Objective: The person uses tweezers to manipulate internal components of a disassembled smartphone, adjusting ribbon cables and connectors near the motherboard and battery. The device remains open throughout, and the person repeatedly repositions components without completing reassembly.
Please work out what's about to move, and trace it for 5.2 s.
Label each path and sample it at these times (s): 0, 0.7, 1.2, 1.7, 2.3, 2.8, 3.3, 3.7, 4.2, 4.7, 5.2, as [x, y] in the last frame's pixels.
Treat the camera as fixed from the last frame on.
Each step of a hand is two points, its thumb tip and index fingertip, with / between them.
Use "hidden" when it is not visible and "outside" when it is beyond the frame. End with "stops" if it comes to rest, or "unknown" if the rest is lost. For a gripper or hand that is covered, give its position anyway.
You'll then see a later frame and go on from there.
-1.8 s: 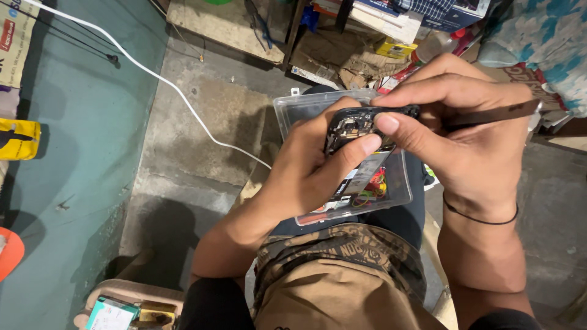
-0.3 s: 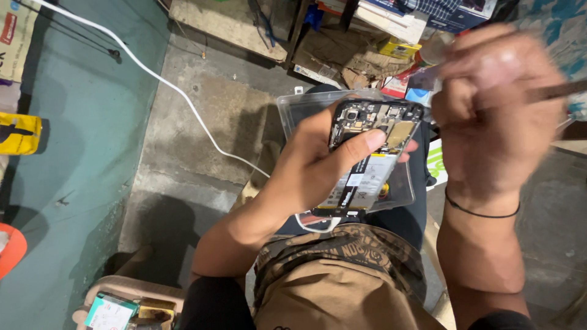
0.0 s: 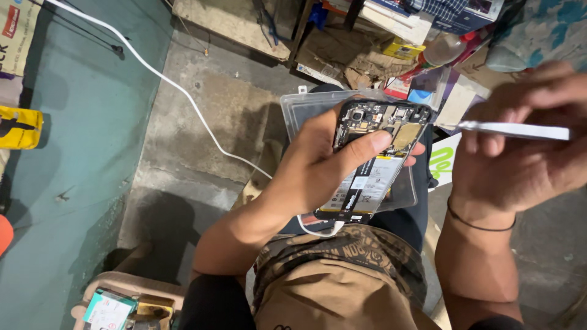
opened smartphone: [374, 163] [374, 163] [374, 163] [374, 163] [372, 163] [373, 163] [374, 163] [372, 162] [372, 162] [366, 160] [356, 157]
metal tweezers: [509, 130] [453, 172] [456, 172] [455, 171] [456, 171] [447, 172] [453, 171] [461, 169] [462, 172] [510, 166] [491, 179]
left hand: [386, 136]/[407, 115] [382, 140]/[390, 128] [384, 140]/[391, 130] [383, 140]/[389, 131] [383, 141]/[391, 129] [380, 142]/[386, 130] [382, 140]/[388, 131] [382, 139]/[392, 123] [383, 140]/[390, 124] [378, 134]/[396, 116] [364, 125]/[390, 105]
right hand: outside/[534, 104] [421, 152]/[441, 145] [423, 149]/[443, 143] [420, 147]/[440, 141] [423, 147]/[443, 144] [413, 147]/[432, 141] [416, 144]/[438, 141] [426, 142]/[444, 139] [430, 149]/[448, 146] [474, 154]/[496, 147] [466, 166]/[487, 159]

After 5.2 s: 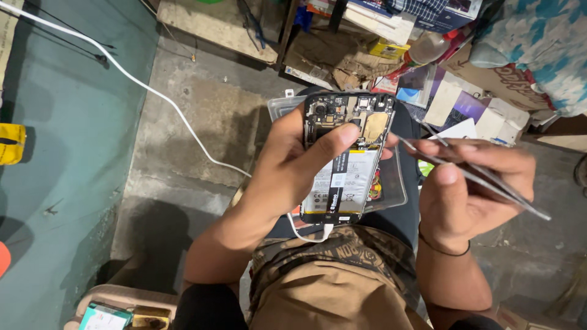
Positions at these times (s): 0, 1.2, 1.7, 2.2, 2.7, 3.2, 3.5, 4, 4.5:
opened smartphone: [345, 159] [346, 159] [349, 161] [347, 157] [342, 150] [343, 131] [344, 130] [351, 125] [347, 125]
metal tweezers: [477, 174] [382, 216] [382, 213] [379, 204] [363, 202] [368, 183] [367, 181] [389, 170] [399, 159]
left hand: [351, 127]/[376, 105] [354, 130]/[371, 113] [354, 134]/[371, 111] [352, 126]/[367, 113] [345, 120]/[361, 106] [288, 124]/[346, 93] [308, 140]/[345, 93] [314, 125]/[347, 94] [357, 137]/[346, 81]
right hand: [452, 163]/[473, 155] [369, 171]/[372, 153] [370, 161]/[369, 147] [370, 157]/[369, 140] [337, 167]/[364, 130] [315, 175]/[358, 109] [323, 174]/[360, 107] [337, 170]/[362, 105] [364, 180]/[343, 128]

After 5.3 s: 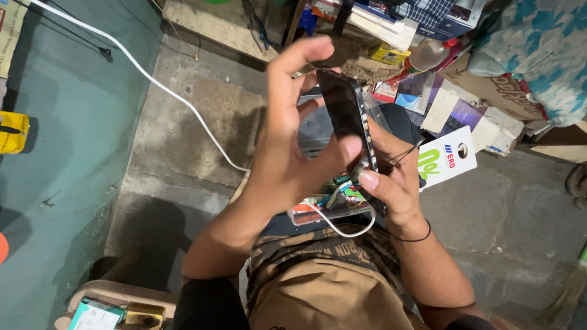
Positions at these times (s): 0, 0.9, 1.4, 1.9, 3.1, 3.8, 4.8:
opened smartphone: [350, 124] [343, 130] [354, 124] [362, 123] [352, 123] [301, 91] [281, 76]
metal tweezers: [402, 156] [391, 157] [394, 156] [398, 156] [392, 153] hidden [295, 107]
left hand: [358, 146]/[319, 59] [358, 152]/[322, 77] [366, 151]/[333, 80] [378, 151]/[341, 77] [370, 146]/[334, 75] [302, 108]/[286, 40] [275, 90]/[263, 11]
right hand: [364, 177]/[347, 116] [356, 172]/[353, 114] [357, 164]/[354, 110] [362, 162]/[357, 115] [354, 163]/[354, 109] [291, 134]/[311, 77] [275, 113]/[290, 54]

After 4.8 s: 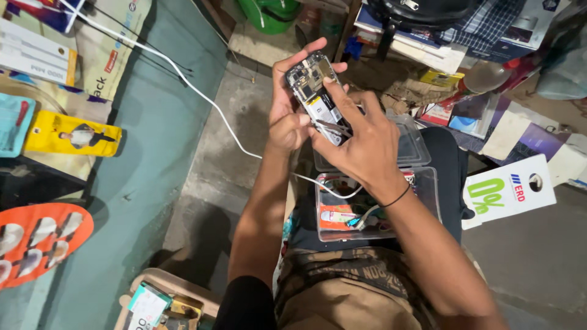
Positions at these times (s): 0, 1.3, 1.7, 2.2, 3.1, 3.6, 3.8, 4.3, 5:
opened smartphone: [319, 99] [319, 102] [319, 104] [323, 109] [322, 108] [323, 108] [324, 108] [353, 110] [352, 112]
metal tweezers: [332, 127] [334, 132] [333, 135] [336, 143] [336, 141] [338, 141] [339, 141] hidden hidden
left hand: [311, 112]/[305, 42] [314, 117]/[305, 59] [314, 121]/[307, 64] [314, 128]/[310, 66] [313, 128]/[310, 68] [315, 127]/[310, 64] [316, 125]/[311, 63] [318, 97]/[321, 50] [334, 89]/[328, 59]
right hand: [313, 132]/[329, 79] [316, 136]/[328, 83] [317, 140]/[330, 86] [318, 144]/[333, 92] [318, 143]/[333, 91] [320, 144]/[334, 91] [320, 144]/[333, 91] [374, 103]/[335, 101] [378, 100]/[333, 93]

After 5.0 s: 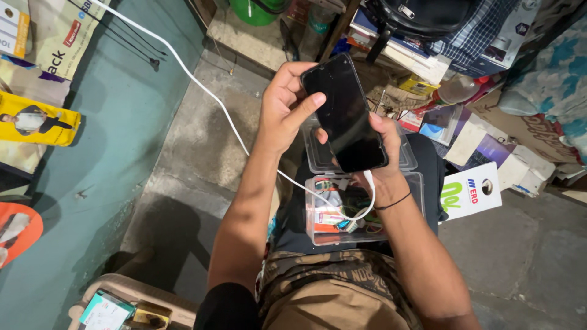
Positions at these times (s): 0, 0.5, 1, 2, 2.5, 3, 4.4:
opened smartphone: [344, 114] [321, 90] [315, 99] [311, 81] [310, 80] [312, 80] [293, 75]
metal tweezers: hidden [324, 121] [397, 122] [360, 142] [361, 144] [361, 147] [371, 146]
white charging cable: [213, 96] [213, 96] [213, 96] [208, 86] [209, 85] [211, 85] [203, 86]
left hand: [327, 89]/[323, 58] [322, 74]/[345, 52] [320, 77]/[337, 54] [323, 72]/[326, 41] [320, 73]/[323, 41] [321, 73]/[325, 43] [301, 61]/[301, 36]
right hand: [372, 104]/[325, 93] [302, 123]/[330, 66] [355, 122]/[359, 108] [322, 131]/[316, 140] [325, 134]/[321, 145] [326, 135]/[323, 148] [342, 138]/[337, 129]

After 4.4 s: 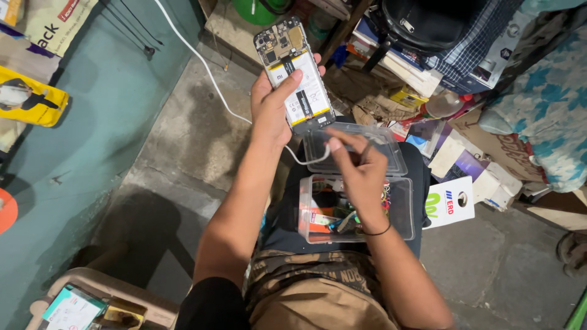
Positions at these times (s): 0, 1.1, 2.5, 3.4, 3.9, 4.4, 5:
opened smartphone: [294, 75] [315, 80] [315, 89] [315, 89] [315, 90] [315, 88] [318, 91]
metal tweezers: [363, 151] [410, 166] [414, 211] [426, 215] [413, 223] [414, 220] [389, 229]
white charging cable: [211, 75] [178, 56] stops
left hand: [304, 62]/[304, 39] [324, 83]/[327, 51] [329, 95]/[333, 57] [332, 100]/[332, 67] [333, 100]/[333, 67] [333, 98]/[333, 65] [337, 101]/[338, 70]
right hand: [336, 141]/[331, 132] [387, 160]/[390, 152] [382, 192]/[394, 188] [388, 187]/[398, 185] [381, 186]/[391, 187] [382, 184]/[392, 186] [357, 202]/[365, 197]

